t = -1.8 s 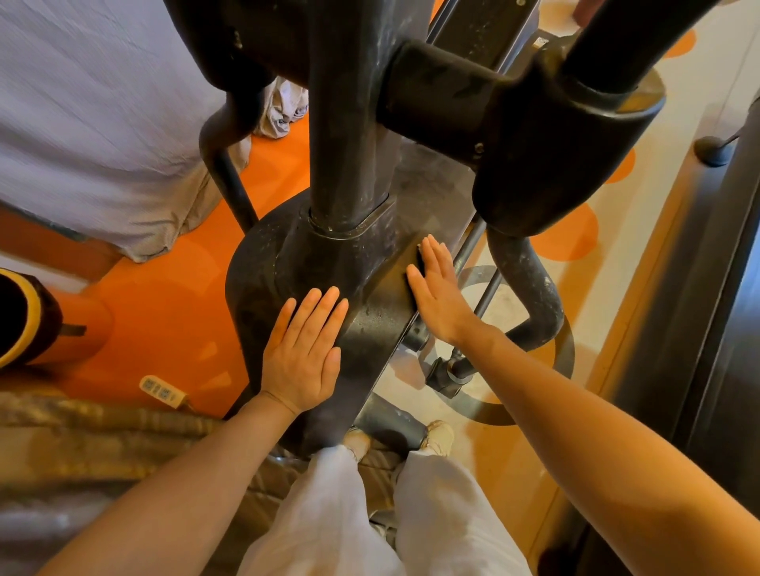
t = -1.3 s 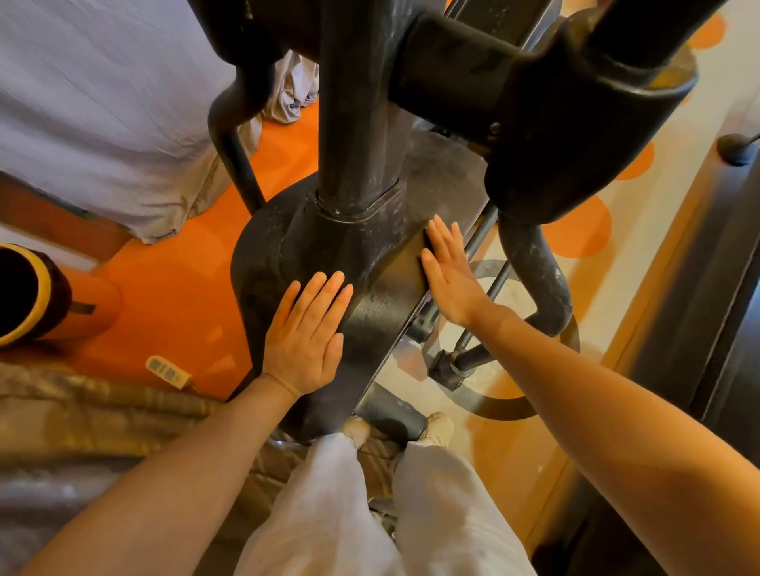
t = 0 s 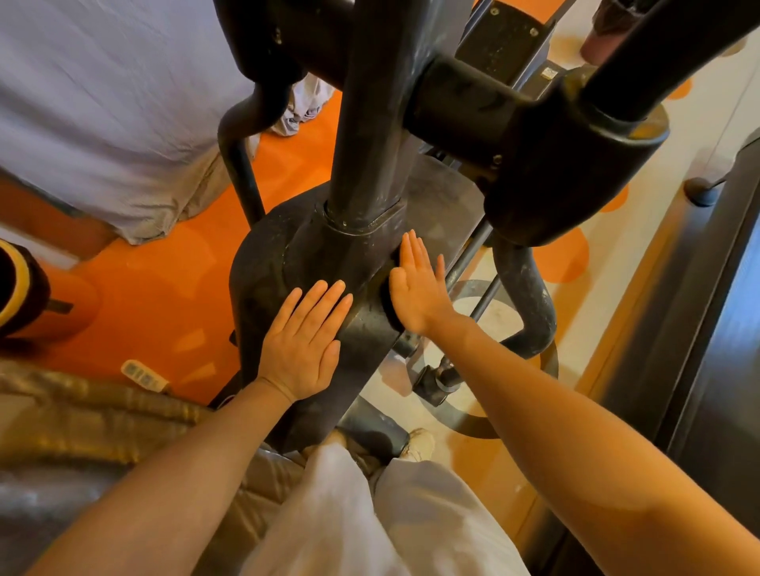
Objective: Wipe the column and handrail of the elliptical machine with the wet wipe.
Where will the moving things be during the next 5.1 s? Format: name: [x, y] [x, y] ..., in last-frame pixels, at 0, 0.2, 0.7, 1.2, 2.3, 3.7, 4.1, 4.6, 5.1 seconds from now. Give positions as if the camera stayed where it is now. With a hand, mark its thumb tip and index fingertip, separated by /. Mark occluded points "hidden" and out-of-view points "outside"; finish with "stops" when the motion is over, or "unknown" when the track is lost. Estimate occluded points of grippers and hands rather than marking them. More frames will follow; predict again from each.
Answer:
white wet wipe: hidden hidden [380, 283] [367, 331] [379, 352] [551, 360] [574, 297] [511, 270] [509, 296]
left hand: [339, 328]/[344, 286] [340, 328]/[345, 287] [341, 328]/[346, 289] [340, 330]/[342, 287] [336, 342]/[337, 296] [480, 384]/[461, 345] [492, 322]/[497, 282] [467, 298]/[513, 253] [461, 295]/[515, 251]
right hand: [393, 262]/[403, 232] [400, 249]/[402, 223] [379, 275]/[399, 238] [367, 325]/[379, 275] [393, 356]/[375, 304] [559, 378]/[540, 350] [579, 324]/[569, 287] [524, 284]/[538, 231] [529, 310]/[545, 256]

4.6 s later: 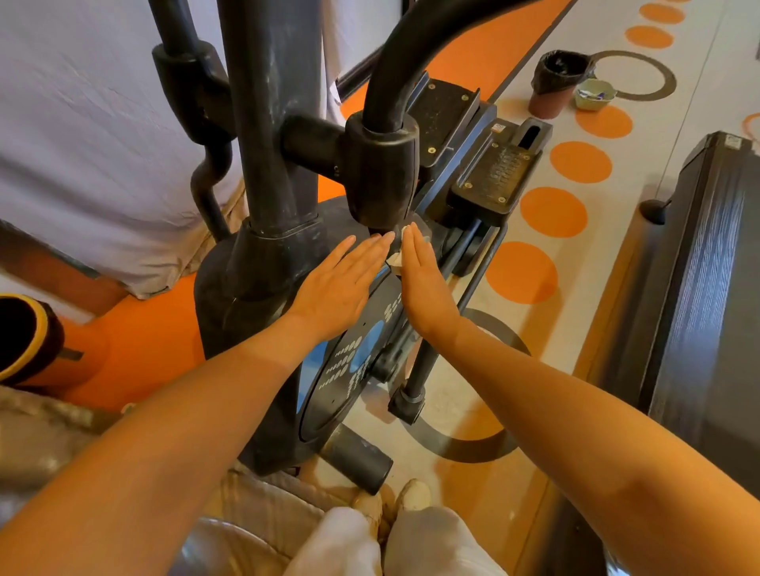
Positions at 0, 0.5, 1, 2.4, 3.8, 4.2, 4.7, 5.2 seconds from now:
white wet wipe: [395, 258] [398, 278] [402, 232] [421, 307] [421, 314] [427, 326] [429, 334] [437, 325]
left hand: [362, 281]/[383, 240] [360, 281]/[384, 238] [375, 284]/[383, 239] [425, 279]/[407, 236] [421, 275]/[416, 242] [422, 275]/[416, 241] [427, 283]/[422, 246] [430, 289]/[423, 250]
right hand: [407, 268]/[411, 227] [417, 289]/[417, 244] [415, 283]/[407, 237] [423, 301]/[430, 256] [421, 300]/[433, 268] [426, 313]/[443, 285] [427, 324]/[443, 301] [419, 344]/[423, 327]

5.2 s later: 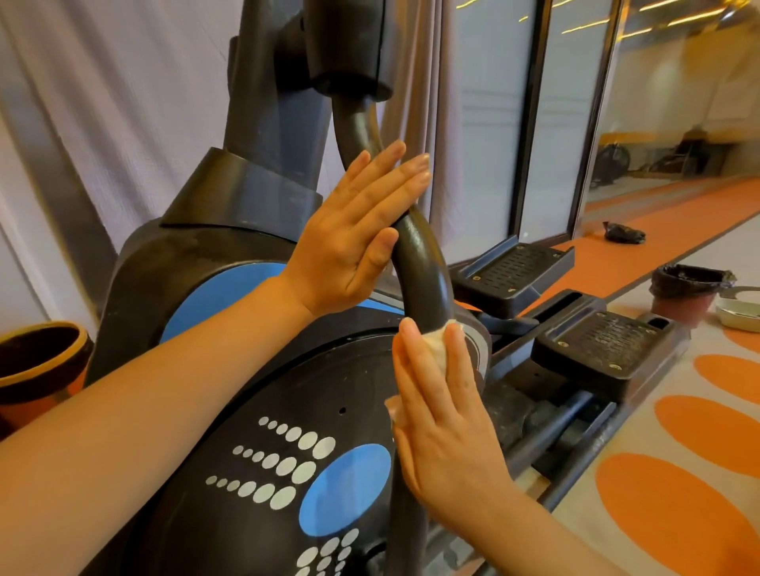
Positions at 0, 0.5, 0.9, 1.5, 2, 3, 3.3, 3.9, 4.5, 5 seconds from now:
white wet wipe: [432, 350] [432, 407] [434, 374] [433, 424] [428, 432] [407, 520] [420, 471] [410, 551] [408, 564] outside
left hand: [407, 212]/[413, 169] [411, 226]/[414, 178] [406, 225]/[412, 176] [413, 233]/[409, 181] [415, 238]/[405, 184] [447, 382]/[465, 323] [445, 382]/[464, 324] [444, 379]/[464, 323] [442, 379]/[462, 323] [440, 381]/[462, 332]
right hand: [391, 397]/[397, 331] [390, 433]/[412, 375] [390, 410]/[406, 353] [388, 458]/[405, 402] [387, 468]/[401, 411] [380, 570]/[375, 507] [388, 509]/[391, 457] outside/[382, 536] outside/[383, 556] outside/[372, 574]

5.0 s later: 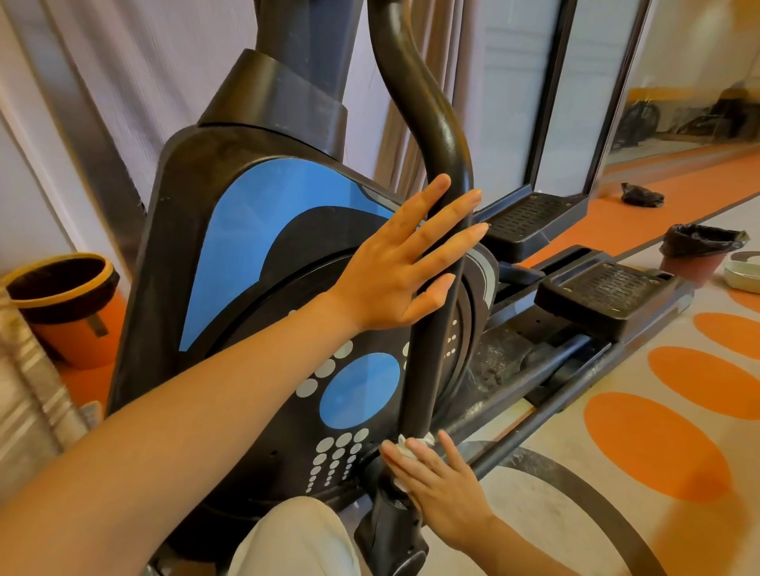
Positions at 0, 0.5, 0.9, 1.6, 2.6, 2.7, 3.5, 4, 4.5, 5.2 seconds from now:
white wet wipe: [410, 448] [422, 394] [421, 373] [412, 432] [408, 493] [409, 495] [396, 498] [409, 514] [419, 516] [422, 502]
left hand: [456, 262]/[479, 216] [457, 262]/[479, 218] [455, 279]/[476, 236] [452, 301]/[471, 259] [404, 462]/[433, 431] [400, 467]/[429, 437] [400, 472]/[423, 436] stops
right hand: [408, 476]/[385, 440] [408, 426]/[398, 385] [412, 405]/[392, 367] [419, 465]/[383, 432] [430, 535]/[385, 492] [432, 544]/[384, 492] [391, 531]/[379, 498] [424, 536]/[398, 502] [430, 525]/[409, 496] [414, 496]/[419, 449]

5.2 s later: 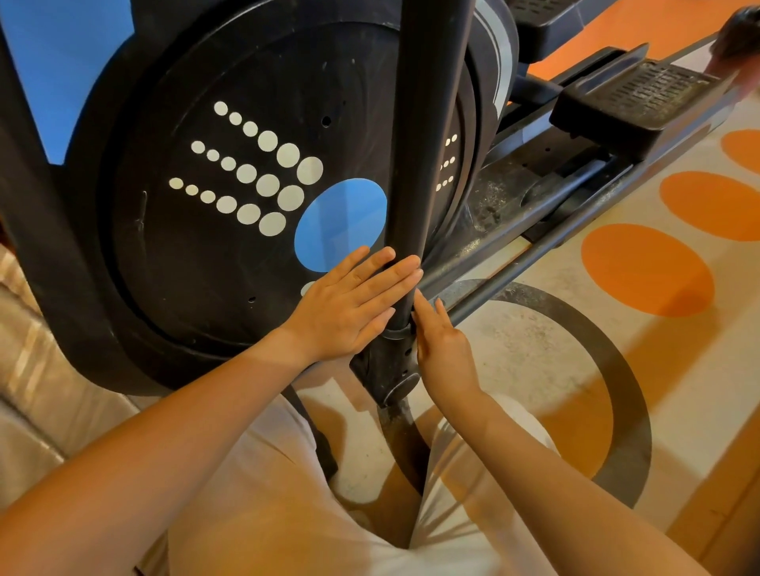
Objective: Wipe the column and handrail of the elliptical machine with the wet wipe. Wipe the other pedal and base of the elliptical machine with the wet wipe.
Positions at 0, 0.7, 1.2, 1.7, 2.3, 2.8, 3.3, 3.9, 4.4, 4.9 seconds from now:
white wet wipe: [416, 333] [417, 304] [429, 331] [440, 358] [453, 348] [518, 332] [619, 337] outside hidden hidden
left hand: [396, 304]/[418, 261] [399, 304]/[419, 261] [400, 306]/[419, 262] [394, 336]/[412, 294] [415, 360]/[435, 326] [472, 330]/[492, 290] [541, 279]/[552, 229] [720, 147]/[678, 106] unknown
right hand: [407, 328]/[411, 283] [407, 321]/[431, 265] [404, 344]/[410, 277] [450, 349]/[419, 301] [466, 342]/[437, 299] [540, 340]/[508, 297] [617, 309]/[585, 245] outside unknown

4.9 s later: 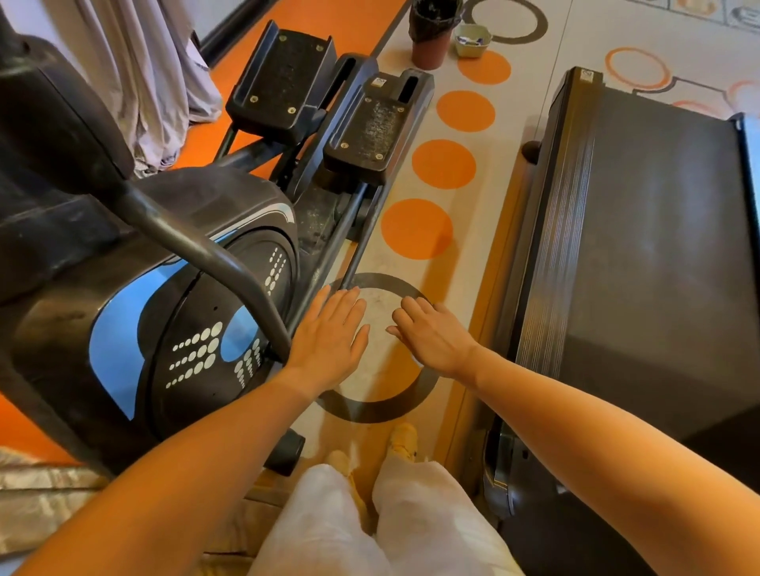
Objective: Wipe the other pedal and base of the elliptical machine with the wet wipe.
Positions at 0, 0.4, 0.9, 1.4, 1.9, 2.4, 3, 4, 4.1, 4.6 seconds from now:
white wet wipe: [412, 347] [439, 325] [414, 275] [400, 226] [387, 181] [369, 186] [348, 192] [335, 293] [335, 302] [326, 335]
left hand: [364, 326]/[353, 302] [386, 289]/[372, 270] [370, 252]/[358, 235] [366, 207]/[351, 197] [353, 185]/[334, 186] [317, 189]/[295, 188] [339, 225]/[313, 227] [354, 315]/[344, 328] [352, 321]/[342, 335] [335, 340]/[315, 350]
right hand: [389, 325]/[400, 322] [416, 295]/[422, 294] [398, 250]/[402, 245] [394, 194]/[394, 194] [377, 166]/[375, 159] [372, 182]/[348, 174] [346, 183]/[322, 183] [341, 282]/[325, 288] [341, 290]/[330, 296] [328, 326]/[321, 329]

